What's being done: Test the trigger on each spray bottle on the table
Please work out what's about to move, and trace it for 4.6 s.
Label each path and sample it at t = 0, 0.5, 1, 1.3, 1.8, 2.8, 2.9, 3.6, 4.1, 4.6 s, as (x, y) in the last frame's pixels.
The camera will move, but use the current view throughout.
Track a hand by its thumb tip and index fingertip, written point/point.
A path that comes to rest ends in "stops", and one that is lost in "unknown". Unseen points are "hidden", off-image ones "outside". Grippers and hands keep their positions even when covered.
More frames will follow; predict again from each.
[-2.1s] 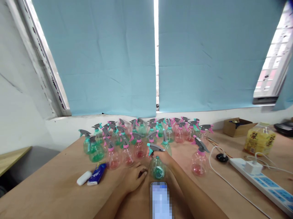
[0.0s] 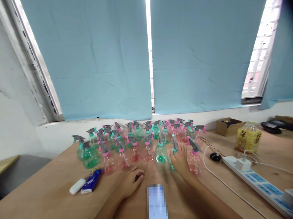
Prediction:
pink spray bottle: (195, 160) (195, 160) (196, 175) (173, 178) (155, 166) (159, 165) (158, 166) (156, 167) stops
right hand: (173, 150)/(175, 140) (182, 142)/(184, 131) (190, 156)/(188, 152) (172, 162)/(166, 157) (152, 152)/(151, 144) (156, 157)/(152, 154) (154, 157)/(150, 155) (153, 158)/(151, 158) stops

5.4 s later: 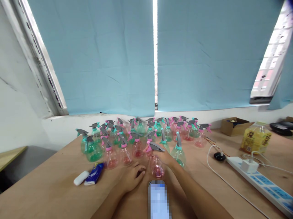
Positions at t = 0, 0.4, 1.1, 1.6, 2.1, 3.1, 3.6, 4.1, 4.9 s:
pink spray bottle: (157, 164) (158, 164) (196, 164) (194, 159) stops
pink spray bottle: (126, 154) (126, 154) (126, 154) (126, 154) (126, 154) (146, 160) (156, 164) stops
left hand: (145, 172)/(146, 171) (144, 172)/(146, 171) (144, 171)/(147, 170) (129, 158)/(125, 153) (130, 157)/(121, 147) (147, 172)/(144, 168) (143, 168)/(143, 169) (144, 171)/(144, 174) (144, 171)/(144, 174)
right hand: (153, 155)/(149, 152) (155, 147)/(155, 147) (195, 146)/(196, 146) (195, 145)/(196, 141) (177, 159)/(172, 155) (143, 150)/(143, 148) (152, 155)/(147, 152) (154, 156)/(149, 155) (153, 155)/(150, 155)

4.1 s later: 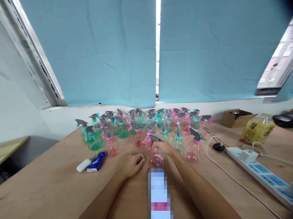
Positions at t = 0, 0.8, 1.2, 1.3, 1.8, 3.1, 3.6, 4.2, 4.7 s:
pink spray bottle: (157, 154) (156, 155) (156, 154) (156, 155) (155, 155) (129, 146) (126, 143) stops
darker pink spray bottle: (138, 137) (138, 137) (138, 137) (138, 137) (138, 137) (138, 137) (136, 138) (137, 145) (150, 152)
left hand: (144, 160)/(143, 162) (143, 160)/(143, 162) (143, 161)/(143, 163) (143, 160)/(143, 163) (143, 160)/(143, 162) (135, 149)/(126, 143) (129, 150)/(123, 141) (128, 151)/(122, 141) (138, 153)/(135, 146)
right hand: (154, 146)/(148, 145) (153, 145)/(149, 145) (153, 146)/(148, 144) (153, 146)/(148, 144) (152, 146)/(149, 145) (138, 134)/(136, 126) (134, 129)/(134, 128) (140, 132)/(140, 131) (151, 139)/(150, 137)

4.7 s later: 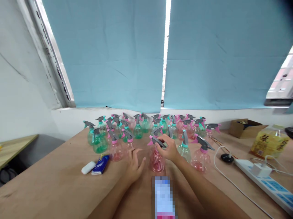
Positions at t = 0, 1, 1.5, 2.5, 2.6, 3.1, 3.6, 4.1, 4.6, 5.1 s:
darker pink spray bottle: (157, 158) (159, 159) (160, 160) (161, 160) (160, 160) (161, 160) (155, 155) (145, 150) (146, 146) (146, 146)
pale pink spray bottle: (156, 134) (156, 134) (156, 134) (156, 134) (156, 134) (156, 134) (156, 134) (156, 134) (156, 134) (160, 144)
left hand: (143, 158)/(141, 150) (145, 161)/(148, 156) (149, 165)/(149, 169) (150, 166)/(146, 174) (150, 166)/(146, 174) (150, 166)/(146, 174) (151, 168)/(145, 173) (143, 159)/(135, 166) (142, 156)/(136, 166) (143, 158)/(138, 167)
right hand: (157, 144)/(157, 142) (156, 150)/(153, 150) (157, 150)/(152, 149) (157, 150)/(153, 150) (157, 151)/(154, 151) (157, 152)/(152, 152) (152, 147)/(151, 138) (145, 150)/(143, 140) (156, 145)/(155, 138) (154, 143)/(156, 142)

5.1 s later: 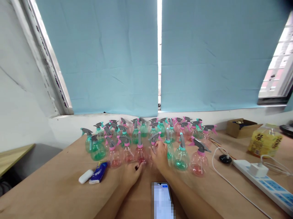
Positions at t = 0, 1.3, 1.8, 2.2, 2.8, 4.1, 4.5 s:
pale pink spray bottle: (155, 150) (160, 165) (160, 165) (159, 166) (159, 165) (157, 157) (155, 153)
left hand: (142, 164)/(137, 174) (146, 169)/(147, 171) (147, 170)/(145, 174) stops
right hand: (152, 148)/(154, 147) (156, 156)/(150, 156) (156, 155)/(150, 153) (156, 156)/(150, 154) (156, 156)/(150, 154) (155, 148)/(156, 141) (154, 149)/(157, 139)

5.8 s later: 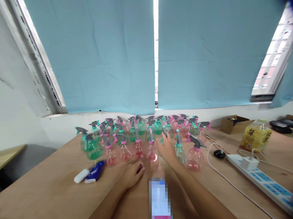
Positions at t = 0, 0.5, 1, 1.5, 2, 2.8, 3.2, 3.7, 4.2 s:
green spray bottle: (164, 144) (165, 144) (160, 161) stops
right hand: (158, 140)/(161, 133) (165, 143)/(165, 132) (162, 150)/(163, 140) (158, 151)/(154, 144) (155, 153)/(148, 149) (154, 154)/(149, 153) stops

